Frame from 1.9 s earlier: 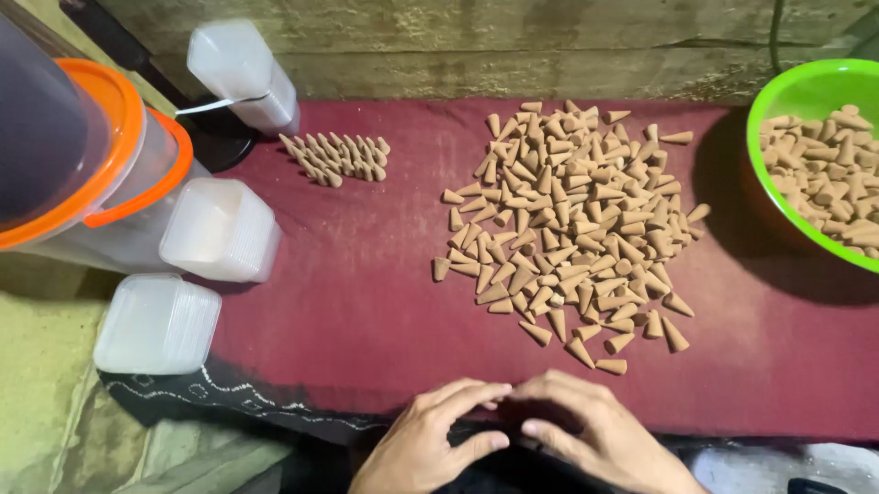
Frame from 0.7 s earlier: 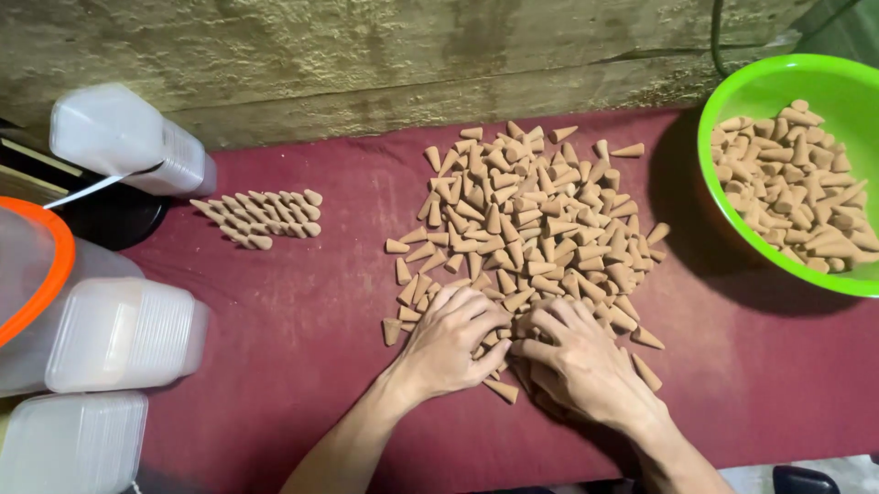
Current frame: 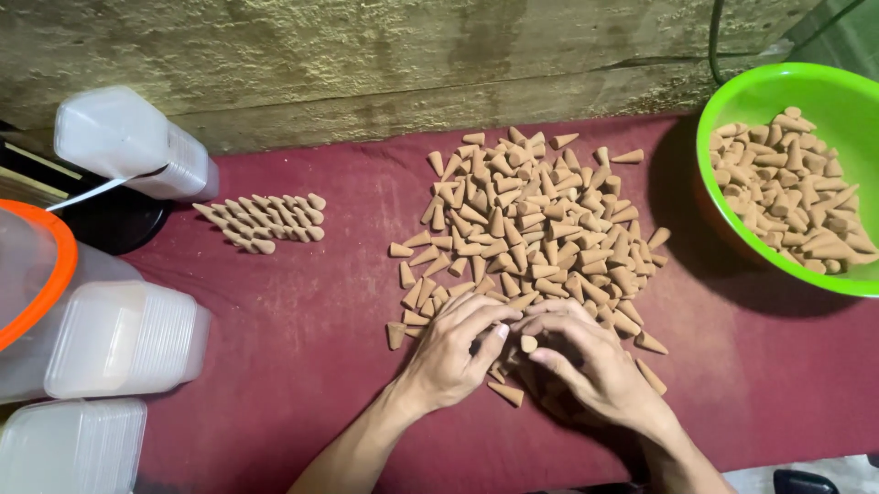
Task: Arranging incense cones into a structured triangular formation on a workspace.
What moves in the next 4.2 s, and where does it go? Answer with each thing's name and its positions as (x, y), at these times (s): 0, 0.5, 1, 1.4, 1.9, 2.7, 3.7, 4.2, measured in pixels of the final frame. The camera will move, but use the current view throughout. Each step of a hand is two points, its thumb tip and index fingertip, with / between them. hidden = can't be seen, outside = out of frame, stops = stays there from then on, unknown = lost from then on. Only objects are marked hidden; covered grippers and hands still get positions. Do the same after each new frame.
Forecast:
tan incense cone: (529, 343) (525, 335) (354, 277) (263, 257) (268, 245) stops
left hand: (504, 329)/(517, 314) (509, 343)/(509, 329) (332, 292)/(333, 281) (252, 271)/(250, 258) (256, 267)/(259, 245) (265, 266)/(270, 248) (454, 304)/(458, 294) (538, 283)/(541, 261)
right hand: (532, 355)/(524, 333) (523, 352)/(526, 325) (362, 290)/(359, 258) (274, 263)/(276, 248) (279, 248)/(280, 239) (282, 253)/(280, 246) (461, 295)/(464, 284) (578, 254)/(578, 240)

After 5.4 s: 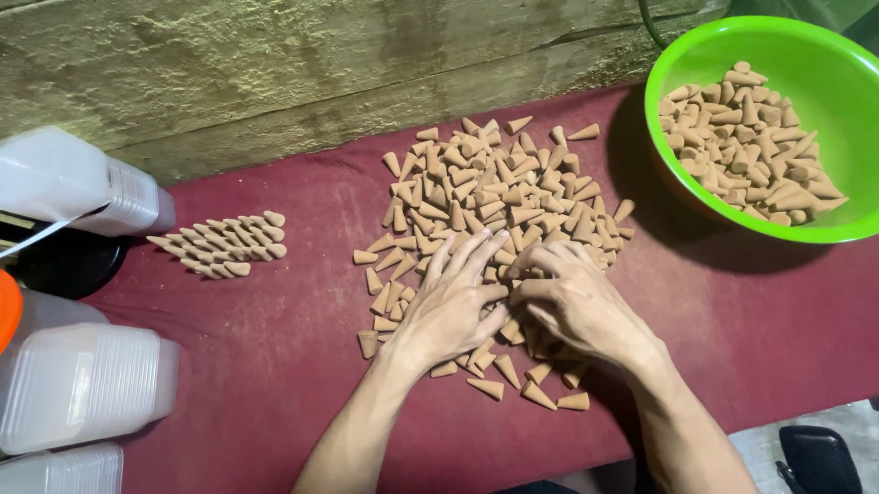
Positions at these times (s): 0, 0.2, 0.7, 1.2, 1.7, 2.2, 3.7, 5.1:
tan incense cone: hidden hidden (506, 285) (504, 274) (507, 272) (390, 286) (248, 265) (252, 262)
left hand: (505, 314)/(506, 298) (504, 311)/(505, 299) (493, 281)/(502, 279) (499, 289)/(504, 265) (495, 280)/(499, 265) (385, 303)/(384, 281) (251, 278)/(248, 268) (258, 279)/(254, 268)
right hand: (531, 311)/(525, 304) (528, 309)/(526, 299) (529, 290)/(516, 283) (510, 279)/(507, 266) (502, 284)/(501, 262) (393, 294)/(391, 270) (257, 268)/(251, 261) (260, 271)/(254, 260)

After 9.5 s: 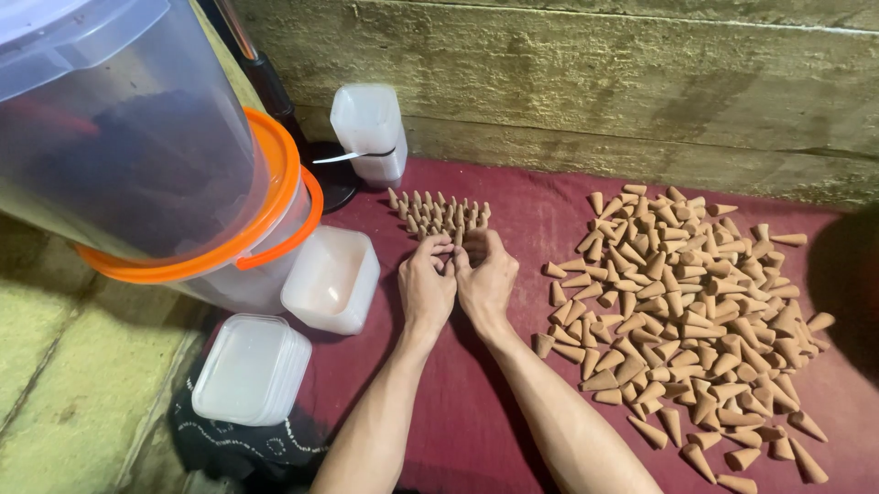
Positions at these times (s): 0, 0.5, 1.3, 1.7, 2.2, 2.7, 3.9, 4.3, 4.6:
left hand: (450, 263)/(450, 243) (450, 264)/(454, 238) (450, 264)/(453, 237) (449, 264)/(454, 241) (450, 263)/(451, 240) (449, 263)/(450, 242) (452, 270)/(448, 249) (481, 286)/(478, 261) (600, 306)/(595, 285)
right hand: (457, 248)/(463, 237) (457, 250)/(459, 239) (456, 249)/(463, 240) (455, 249)/(461, 240) (457, 249)/(459, 240) (456, 250)/(459, 243) (464, 255)/(465, 244) (496, 278)/(497, 262) (607, 311)/(615, 294)

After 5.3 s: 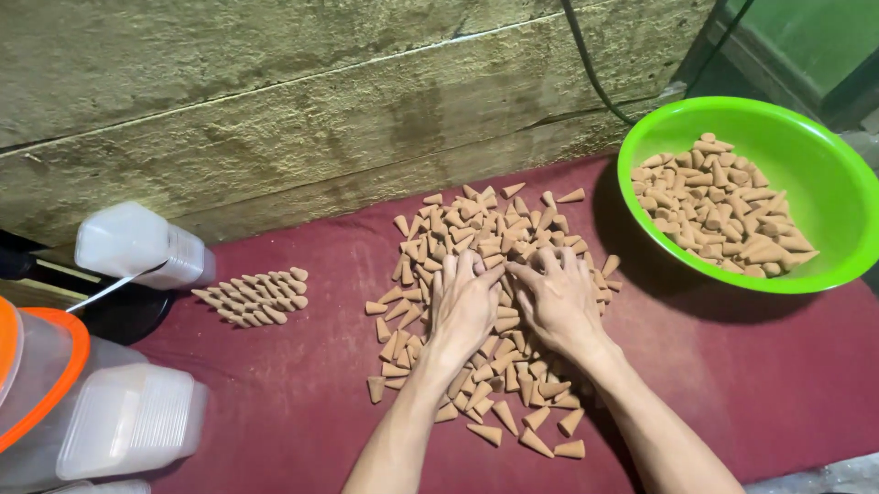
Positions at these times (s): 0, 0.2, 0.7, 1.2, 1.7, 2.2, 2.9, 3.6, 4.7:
tan incense cone: hidden hidden hidden (475, 286) (300, 314) (278, 314) (288, 310) stops
left hand: (495, 291)/(501, 278) (493, 293)/(494, 286) (496, 294)/(490, 290) (466, 290)/(476, 276) (298, 322)/(296, 306) (283, 336)/(269, 318) (290, 334)/(279, 318) (291, 333)/(282, 320) (354, 346)/(347, 335)
right hand: (519, 289)/(511, 273) (512, 289)/(513, 276) (514, 294)/(523, 281) (482, 302)/(484, 276) (301, 314)/(304, 303) (288, 321)/(285, 306) (296, 315)/(290, 302) (295, 315)/(285, 303) (428, 329)/(423, 314)

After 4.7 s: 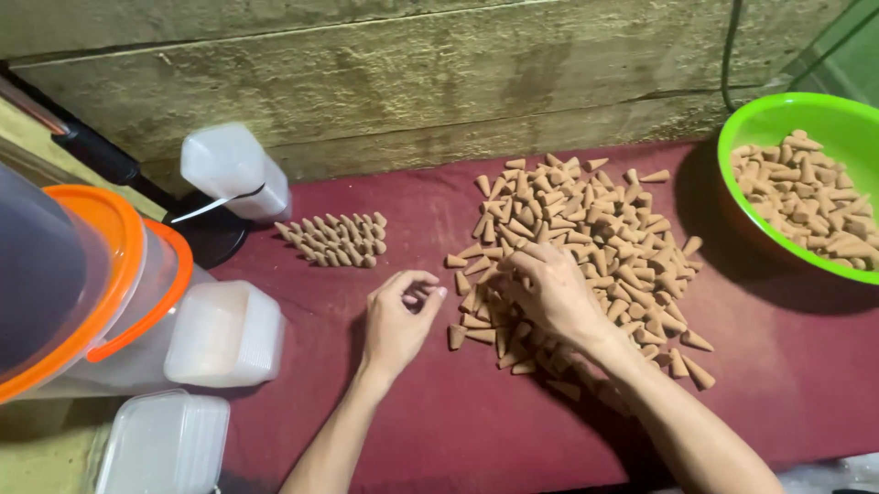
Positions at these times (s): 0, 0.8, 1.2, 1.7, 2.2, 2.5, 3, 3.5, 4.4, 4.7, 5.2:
tan incense cone: hidden hidden hidden (575, 262) (425, 256) (383, 256) stops
left hand: (443, 294)/(438, 283) (569, 295)/(573, 269) (547, 269)/(557, 268) (579, 256)/(577, 246) (433, 264)/(426, 248) (397, 267)/(383, 253) (364, 282)/(357, 273) (375, 280)/(374, 274) stops
right hand: (509, 289)/(507, 273) (590, 292)/(590, 286) (569, 300)/(571, 287) (578, 278)/(568, 256) (425, 272)/(425, 252) (389, 265)/(379, 250) (381, 264)/(381, 254) (381, 264)/(383, 253) (380, 266)/(385, 254) (380, 268)/(387, 252) (395, 271)/(408, 240)

